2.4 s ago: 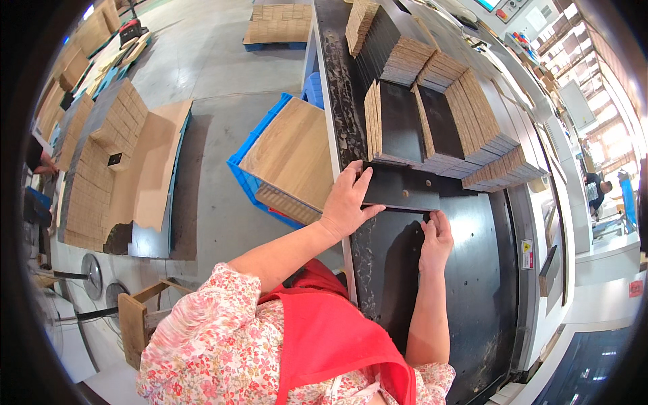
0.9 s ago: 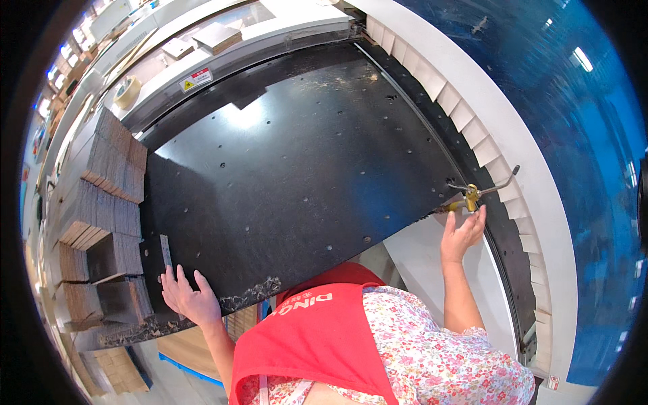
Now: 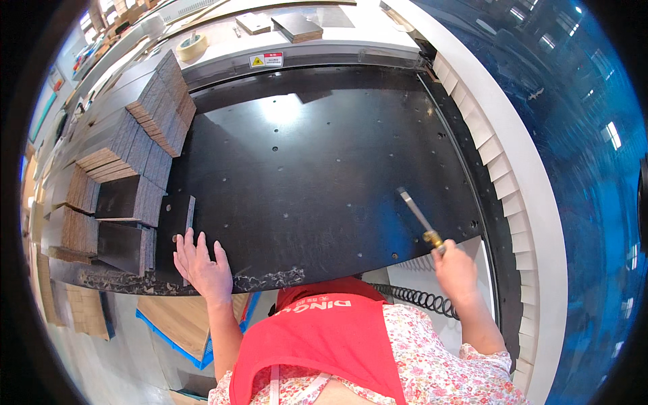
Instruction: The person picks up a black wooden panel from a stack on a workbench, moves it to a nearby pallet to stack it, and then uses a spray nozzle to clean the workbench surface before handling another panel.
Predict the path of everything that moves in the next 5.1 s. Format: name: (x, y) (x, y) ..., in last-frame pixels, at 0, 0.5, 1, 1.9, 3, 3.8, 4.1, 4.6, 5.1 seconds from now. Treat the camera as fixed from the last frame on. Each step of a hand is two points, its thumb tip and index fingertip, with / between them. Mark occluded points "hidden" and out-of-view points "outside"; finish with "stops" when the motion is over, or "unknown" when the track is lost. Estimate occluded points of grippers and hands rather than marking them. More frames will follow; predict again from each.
brass air spray nozzle: (433, 239) (499, 207) (493, 242) stops
plain black wooden panel: (119, 246) (119, 246) (119, 246) (119, 246) (303, 163) (265, 200) (287, 225) (351, 153) (346, 154)
left hand: (214, 245)/(201, 235) (211, 242)/(199, 231) (211, 246)/(204, 236) (221, 240)/(209, 232) (213, 244)/(210, 241) (246, 218)/(252, 207) (256, 227)/(270, 218) (230, 248)/(214, 234) (233, 251)/(214, 237)
right hand: (435, 253)/(446, 253) (486, 212)/(481, 213) (450, 256)/(455, 254) (163, 268)/(135, 232) (349, 157)/(350, 140) (320, 209)/(308, 202) (311, 215)/(304, 209) (357, 163)/(352, 155) (351, 167)/(347, 160)

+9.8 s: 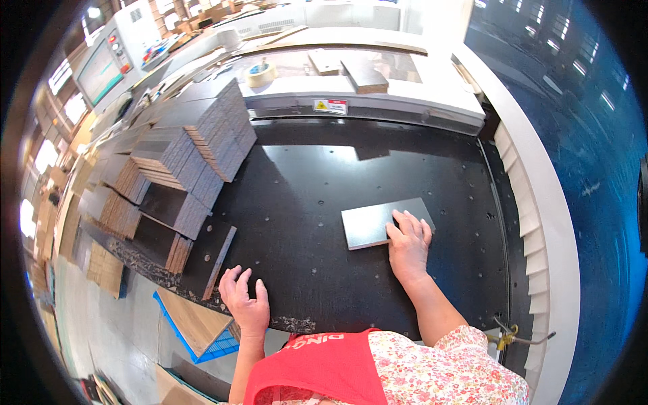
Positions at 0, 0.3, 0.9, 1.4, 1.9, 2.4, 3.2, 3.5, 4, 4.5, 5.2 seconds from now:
plain black wooden panel: (387, 223) (384, 223) (384, 224) (384, 223) (384, 223) (384, 223) (392, 204) (394, 203) (434, 180) (442, 177) (453, 147)
black panel with two holes: hidden hidden hidden hidden hidden (438, 133) (438, 133) (390, 126) (378, 134) (318, 185) (318, 207)
left hand: (256, 285)/(247, 273) (259, 285)/(249, 273) (261, 285)/(251, 274) (261, 285)/(251, 273) (261, 285)/(252, 274) (261, 285)/(252, 274) (339, 181)/(334, 164) (372, 157)/(367, 136) (368, 163)/(354, 140) (311, 239)/(294, 213) (290, 267)/(277, 243)
right hand: (392, 237)/(389, 229) (394, 237)/(390, 228) (395, 236)/(391, 229) (397, 238)/(392, 227) (395, 237)/(391, 228) (395, 237)/(391, 228) (405, 227)/(405, 215) (408, 229)/(408, 219) (449, 200)/(450, 192) (427, 199)/(437, 188) (445, 164)/(454, 155)

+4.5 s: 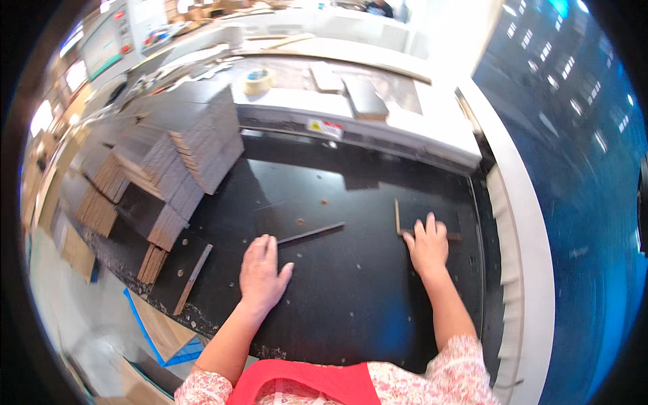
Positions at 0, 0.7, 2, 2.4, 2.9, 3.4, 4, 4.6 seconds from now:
plain black wooden panel: (426, 218) (439, 185) (459, 179) (461, 178) (457, 181) (476, 186) stops
black panel with two holes: (299, 220) (297, 242) (312, 243) (305, 246) (295, 249) (271, 261) (371, 228) (482, 184)
left hand: (286, 267)/(271, 239) (263, 294)/(252, 269) (253, 290)/(247, 268) unknown
right hand: (407, 235)/(419, 225) (430, 199)/(439, 191) (434, 174)/(463, 183) (434, 175)/(464, 182) (435, 171)/(455, 181) (340, 234)/(349, 216) (392, 231)/(397, 226) (485, 190)/(488, 195)

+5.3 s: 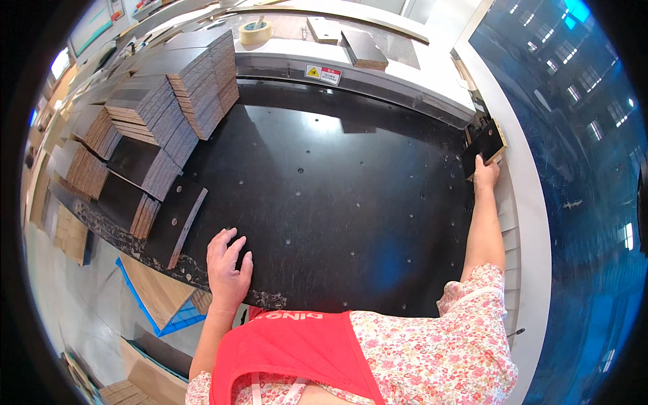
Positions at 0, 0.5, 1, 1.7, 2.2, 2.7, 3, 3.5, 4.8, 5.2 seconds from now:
black panel with two holes: (482, 145) (443, 148) (442, 151) (448, 114) (360, 131) (174, 228) (172, 230) (167, 223) stops
plain black wooden panel: (119, 202) (119, 202) (119, 202) (119, 202) (119, 202) (119, 202) (119, 202) (119, 202) (118, 237) (239, 221)
left hand: (246, 257)/(242, 241) (246, 258)/(243, 242) (248, 257)/(245, 243) (249, 257)/(245, 243) (249, 258)/(245, 246) (205, 276)/(175, 266) (183, 259)/(167, 250) (156, 233)/(134, 233) (124, 273)/(128, 266) (210, 251)/(220, 241)
right hand: (477, 155)/(482, 155) (457, 154)/(456, 150) (458, 151)/(456, 149) (440, 131)/(443, 125) (361, 142)/(356, 138) (190, 224)/(186, 238) (199, 211)/(201, 221) (197, 199)/(205, 199) (204, 214)/(206, 205) (260, 225)/(251, 221)

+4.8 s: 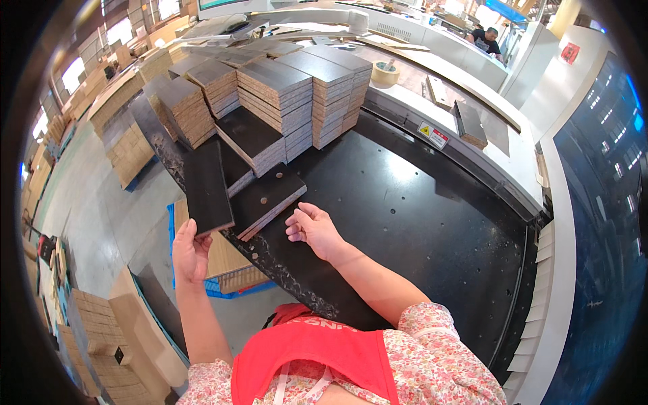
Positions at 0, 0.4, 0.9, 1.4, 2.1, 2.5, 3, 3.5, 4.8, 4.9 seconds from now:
plain black wooden panel: (207, 187) (334, 230) (370, 232) (366, 235) stops
left hand: (191, 219)/(199, 215) (292, 242)/(302, 238) (324, 237)/(338, 237) (320, 241)/(336, 238) (319, 243)/(334, 238) (318, 244)/(333, 238) stops
right hand: (295, 210)/(296, 203) (347, 241)/(338, 235) (376, 248)/(369, 237) (375, 246)/(367, 237) (375, 243)/(363, 237) stops

